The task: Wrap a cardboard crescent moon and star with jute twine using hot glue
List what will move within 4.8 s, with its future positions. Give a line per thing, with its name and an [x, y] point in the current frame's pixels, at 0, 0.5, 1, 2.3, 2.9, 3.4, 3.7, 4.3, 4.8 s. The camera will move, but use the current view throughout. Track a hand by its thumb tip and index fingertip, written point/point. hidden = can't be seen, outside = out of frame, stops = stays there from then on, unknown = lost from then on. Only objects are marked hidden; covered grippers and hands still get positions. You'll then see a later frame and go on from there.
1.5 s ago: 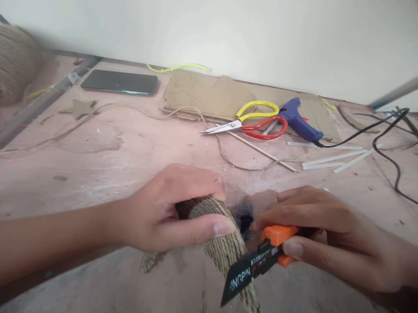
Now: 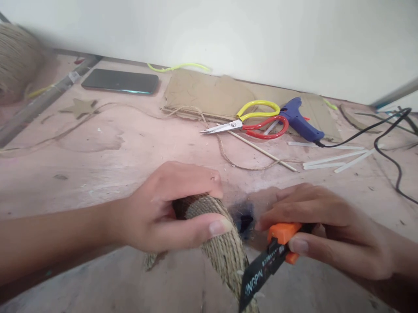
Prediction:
twine-wrapped crescent moon: [204, 218] [203, 210] [205, 205] [203, 203] [199, 190] [200, 188] [195, 200] [192, 233] [197, 222]
orange utility knife: [285, 241] [286, 264] [295, 207] [280, 175] [270, 174] [270, 174] [282, 184] [294, 188] [270, 193]
left hand: [237, 232]/[204, 226] [234, 221]/[201, 219] [231, 215]/[211, 215] [233, 213]/[210, 212] [231, 192]/[229, 188] [229, 188]/[217, 191] [212, 153]/[196, 170] [221, 205]/[212, 206] [241, 232]/[232, 213]
right hand: [291, 252]/[267, 250] [289, 279]/[259, 264] [304, 222]/[297, 225] [273, 187]/[271, 171] [243, 212]/[259, 231] [330, 129]/[335, 91] [273, 190]/[280, 187] [291, 200]/[270, 170] [271, 208]/[254, 188]

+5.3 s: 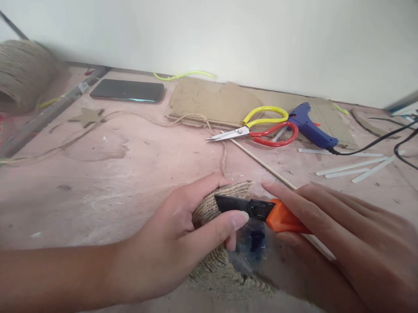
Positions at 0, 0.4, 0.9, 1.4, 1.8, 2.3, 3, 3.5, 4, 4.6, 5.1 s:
twine-wrapped crescent moon: [206, 248] [208, 249] [207, 249] [206, 246] [210, 248] [206, 247] [206, 257] [207, 260] [261, 218] [250, 242] [246, 245]
orange utility knife: [285, 217] [284, 218] [291, 221] [290, 219] [288, 217] [301, 206] [326, 196] hidden [312, 239] [313, 248] [306, 251]
left hand: [249, 213]/[233, 240] [253, 217]/[236, 242] [258, 218]/[234, 244] [250, 214]/[230, 237] [262, 227]/[245, 228] [250, 219]/[231, 248] [248, 214]/[237, 251] [248, 270]/[251, 264] [254, 199]/[231, 205] [244, 211]/[249, 223] [237, 211]/[248, 215]
right hand: [281, 225]/[262, 196] [281, 230]/[261, 192] [292, 242]/[272, 194] unknown

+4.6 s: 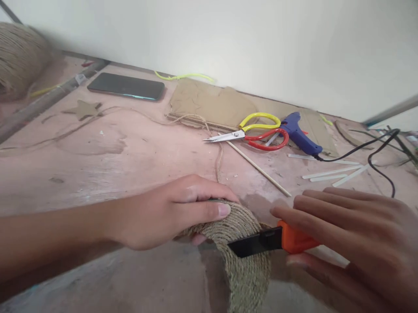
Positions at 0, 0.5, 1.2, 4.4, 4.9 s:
twine-wrapped crescent moon: [242, 237] [238, 239] [237, 242] hidden [234, 251]
orange utility knife: [295, 237] [291, 241] [291, 244] [293, 244] [283, 244]
left hand: [238, 207]/[241, 220] [231, 208]/[241, 212] [229, 215]/[242, 220] unknown
right hand: [283, 249]/[269, 218] [286, 254]/[263, 218] [294, 248]/[266, 218] [289, 256]/[268, 222] [278, 264]/[261, 225]

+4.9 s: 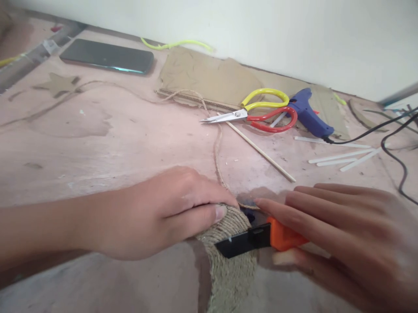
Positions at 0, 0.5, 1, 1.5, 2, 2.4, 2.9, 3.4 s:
twine-wrapped crescent moon: [231, 238] [233, 241] [234, 242] [234, 242] [233, 247] [230, 244] [236, 236] [234, 236]
orange utility knife: [286, 233] [301, 230] [294, 170] [288, 170] stops
left hand: [234, 214]/[229, 244] [234, 209]/[228, 242] [244, 264]/[236, 241] [233, 227]/[226, 239] [223, 217]/[228, 229] [223, 208]/[215, 226] [227, 213]/[245, 217] [229, 210]/[245, 221]
right hand: [277, 251]/[260, 211] [296, 248]/[277, 212] [279, 177]/[293, 176] [272, 177]/[276, 165] [252, 240]/[242, 246] [237, 222]/[250, 249] unknown

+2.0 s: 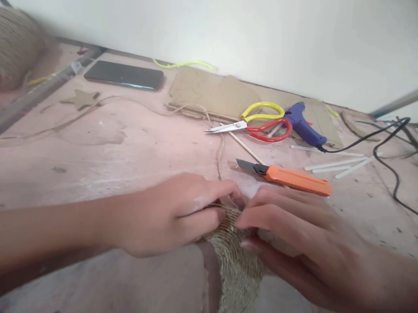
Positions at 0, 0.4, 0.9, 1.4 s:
twine-wrapped crescent moon: [235, 245] [233, 242] [238, 235] [237, 235]
left hand: [226, 218]/[231, 229] [226, 209]/[219, 226] [229, 214]/[246, 218] [231, 211]/[246, 222]
right hand: [252, 238]/[244, 243] [239, 222]/[251, 246] unknown

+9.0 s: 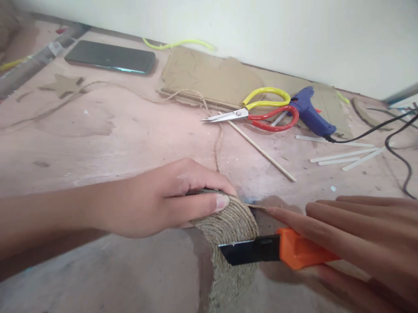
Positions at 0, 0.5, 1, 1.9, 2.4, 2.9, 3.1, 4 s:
twine-wrapped crescent moon: [233, 233] [231, 231] [233, 233] [235, 242] [227, 223] [228, 211] [225, 211] [220, 221]
orange utility knife: hidden hidden [319, 175] [306, 179] [292, 172] [285, 205] [282, 207] [276, 213]
left hand: [234, 207]/[238, 228] [231, 200]/[234, 224] [233, 201]/[230, 226] [238, 211]/[233, 229] [232, 198]/[235, 210] [230, 187]/[235, 187] [231, 188]/[233, 189] [231, 201]/[239, 207]

